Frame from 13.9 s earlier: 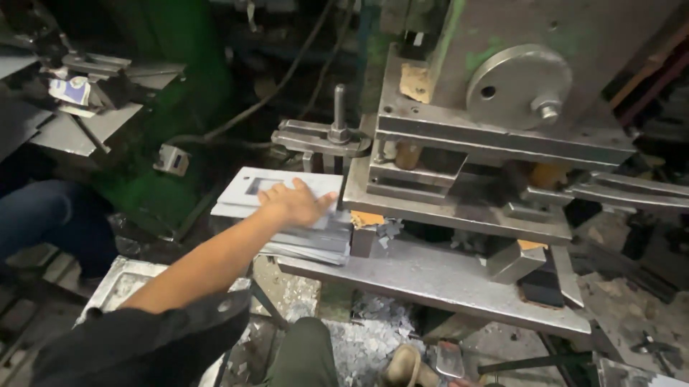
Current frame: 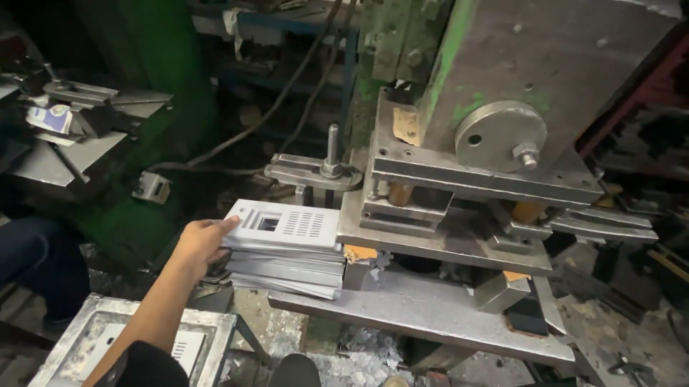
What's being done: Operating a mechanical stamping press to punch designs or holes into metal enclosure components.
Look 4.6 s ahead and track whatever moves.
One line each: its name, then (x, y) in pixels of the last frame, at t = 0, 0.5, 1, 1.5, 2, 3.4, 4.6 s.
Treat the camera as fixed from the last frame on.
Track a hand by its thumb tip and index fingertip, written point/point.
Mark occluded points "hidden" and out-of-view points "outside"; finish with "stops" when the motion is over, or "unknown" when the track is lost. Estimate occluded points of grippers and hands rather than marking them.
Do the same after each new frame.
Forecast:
grey slotted metal panel: (283, 225) (244, 217) (463, 254) (474, 212) (480, 217) (477, 219) (436, 278)
left hand: (235, 218)/(229, 227) (182, 222)/(193, 224) (392, 251)/(402, 251) (336, 232)/(337, 231) (311, 243)/(291, 216) stops

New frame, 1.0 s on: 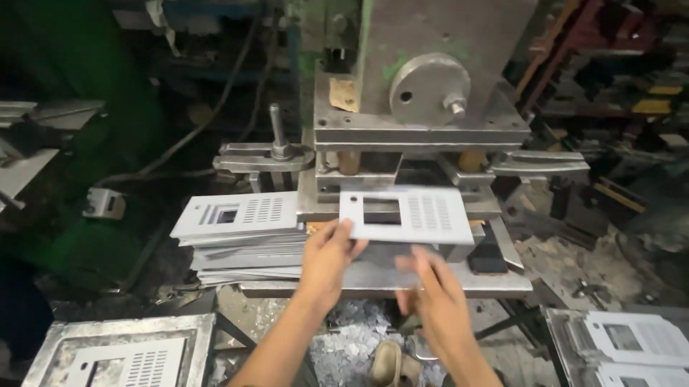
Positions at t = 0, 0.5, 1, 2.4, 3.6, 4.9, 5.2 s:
grey slotted metal panel: (406, 215) (416, 173) (423, 177) (422, 180) (395, 243) (382, 229) (391, 273)
left hand: (343, 226)/(354, 225) (284, 217)/(288, 216) (266, 233)/(241, 211) (264, 231)/(240, 210) (261, 231)/(237, 212) (263, 230)/(239, 210) (260, 238)/(236, 216)
right hand: (425, 267)/(413, 257) (410, 181)/(408, 175) (415, 192)/(408, 187) (408, 186)/(404, 183) (401, 249)/(397, 251) (394, 239)/(392, 243) (407, 280)/(402, 287)

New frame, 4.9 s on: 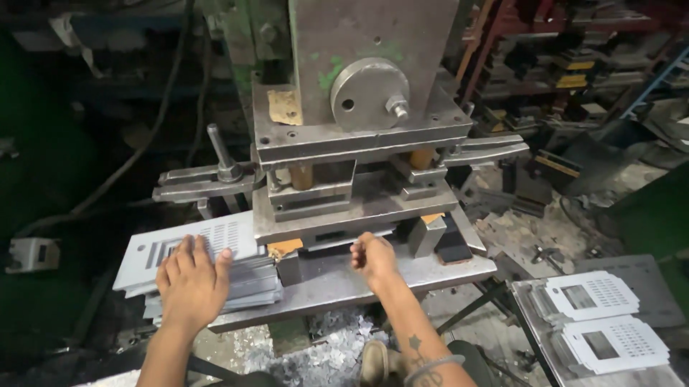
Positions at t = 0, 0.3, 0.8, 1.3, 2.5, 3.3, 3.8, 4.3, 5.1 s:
grey slotted metal panel: (347, 233) (361, 277) (371, 282) (371, 282) (371, 282) (371, 282) (371, 282) (371, 282) hidden
grey slotted metal panel: (191, 248) (191, 248) (191, 248) (182, 261) (248, 265) (381, 178) (382, 181) (379, 185) (372, 269)
grey slotted metal panel: hidden hidden hidden hidden (192, 262) (192, 262) (192, 262) (192, 262) (148, 311)
left hand: (224, 255)/(195, 238) (222, 264)/(193, 245) (126, 280)/(121, 283) (97, 291)/(105, 295) (201, 337)/(217, 325) (333, 305)/(347, 297) unknown
right hand: (362, 238)/(361, 243) (380, 278)/(377, 285) (386, 307)/(383, 324) (396, 339)/(391, 353) (370, 291)/(356, 285) (368, 192)/(363, 191) (375, 194)/(371, 192) (374, 194)/(369, 193) (399, 291)/(393, 293)

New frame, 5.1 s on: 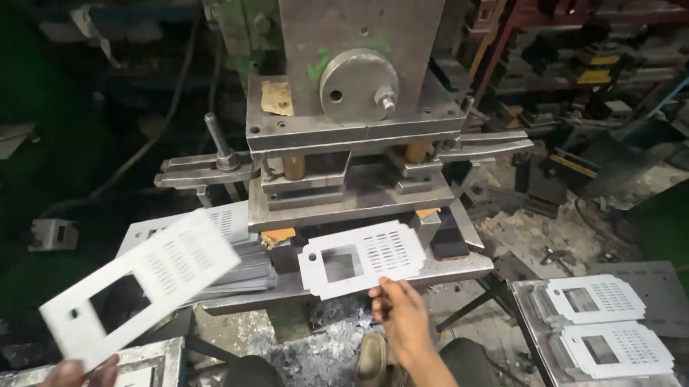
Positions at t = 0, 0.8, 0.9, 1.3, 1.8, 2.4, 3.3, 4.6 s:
grey slotted metal panel: (142, 288) (373, 171) (372, 169) (375, 169) (374, 170) (375, 169) (367, 256) (353, 264)
grey slotted metal panel: (183, 228) (183, 228) (183, 228) (183, 228) (190, 237) (183, 242) (114, 287) (394, 189)
left hand: (72, 353)/(88, 342) (304, 266)/(322, 265) (285, 297)/(299, 295) (161, 351)/(175, 352) (116, 259)/(119, 269) (104, 273)/(108, 291) (55, 335)/(70, 333) (236, 269)/(201, 228)
right hand: (386, 281)/(381, 283) (365, 182)/(358, 188) (364, 183)/(355, 191) (368, 185)/(363, 181) (362, 184)/(358, 183) (362, 179)/(358, 182) (394, 274)/(386, 281) (361, 194)/(353, 203)

